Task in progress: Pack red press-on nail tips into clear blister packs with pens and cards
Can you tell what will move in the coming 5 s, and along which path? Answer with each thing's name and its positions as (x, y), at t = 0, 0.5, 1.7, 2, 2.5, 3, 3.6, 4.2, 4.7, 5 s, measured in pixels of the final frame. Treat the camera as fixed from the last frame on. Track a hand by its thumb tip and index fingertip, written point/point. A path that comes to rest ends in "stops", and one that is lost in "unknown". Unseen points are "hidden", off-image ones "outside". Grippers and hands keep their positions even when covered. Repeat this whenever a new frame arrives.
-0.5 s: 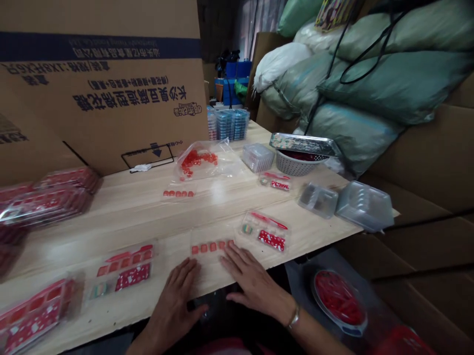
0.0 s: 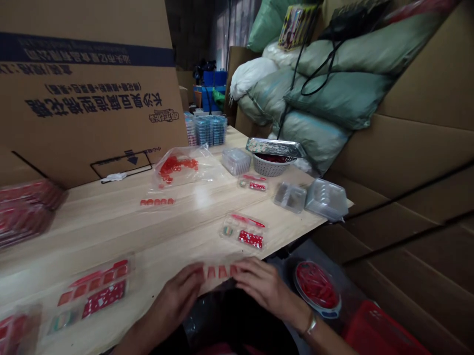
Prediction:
clear tray of red nail tips: (220, 272) (237, 222) (135, 234) stops
clear blister pack with pen and dotted card: (243, 231) (240, 234) (133, 245) stops
clear tray of red nail tips: (157, 202) (157, 202) (176, 207) (179, 208) (207, 217) (216, 218) (214, 227) (221, 231) (230, 231) (227, 237)
clear blister pack with pen and dotted card: (253, 182) (253, 182) (210, 224) (213, 227) (211, 231) (216, 233) (216, 238) (223, 241) (229, 241) (229, 247)
left hand: (199, 282)/(210, 276) (223, 220)/(224, 212) unknown
right hand: (240, 281)/(232, 274) (252, 218)/(248, 216) (209, 248)/(200, 237) (214, 250)/(206, 239) (223, 227)/(212, 219) (233, 220)/(231, 209) (223, 255)/(221, 227) (221, 257)/(221, 229) (236, 233)/(233, 223) (235, 258)/(230, 237)

